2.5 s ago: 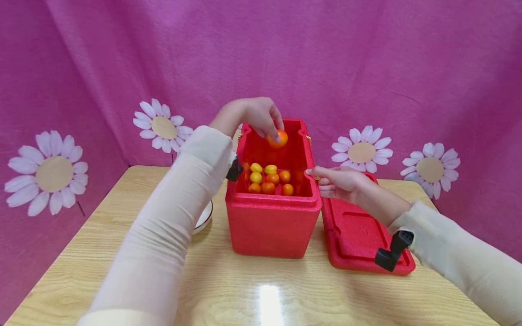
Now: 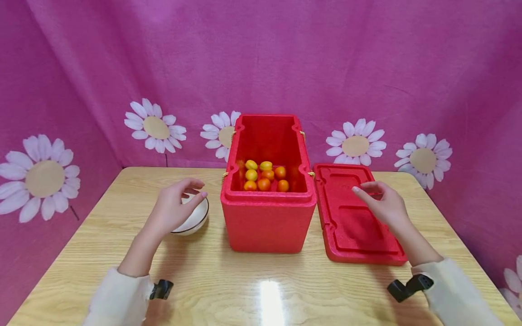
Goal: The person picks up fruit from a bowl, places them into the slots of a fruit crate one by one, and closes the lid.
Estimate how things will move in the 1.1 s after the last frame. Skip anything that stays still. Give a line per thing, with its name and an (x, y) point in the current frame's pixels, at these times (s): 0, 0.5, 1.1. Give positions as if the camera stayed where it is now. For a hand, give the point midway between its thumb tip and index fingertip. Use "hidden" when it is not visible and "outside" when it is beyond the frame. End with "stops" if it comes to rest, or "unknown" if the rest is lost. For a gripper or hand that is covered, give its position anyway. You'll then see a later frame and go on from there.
left hand: (210, 188) (215, 212) (256, 249)
right hand: (357, 186) (373, 195) (378, 198)

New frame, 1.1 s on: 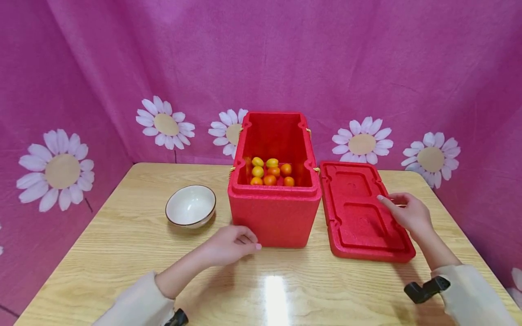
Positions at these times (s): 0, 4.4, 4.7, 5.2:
red foam crate lid: (361, 208) (303, 126) (293, 113) (283, 113)
left hand: (262, 243) (260, 128) (250, 120) (243, 113)

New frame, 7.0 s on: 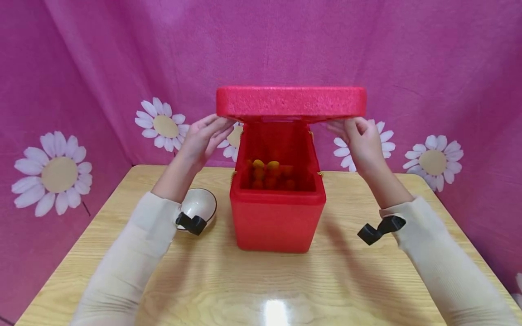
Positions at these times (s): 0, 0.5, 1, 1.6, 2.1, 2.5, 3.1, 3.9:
red foam crate lid: (287, 104) (278, 139) (278, 146) stops
left hand: (233, 117) (231, 139) (236, 148) (237, 149) (238, 144) (248, 156) (249, 165) (258, 115)
right hand: (336, 117) (325, 143) (325, 154) (324, 156) (326, 150) (311, 157) (312, 165) (301, 129)

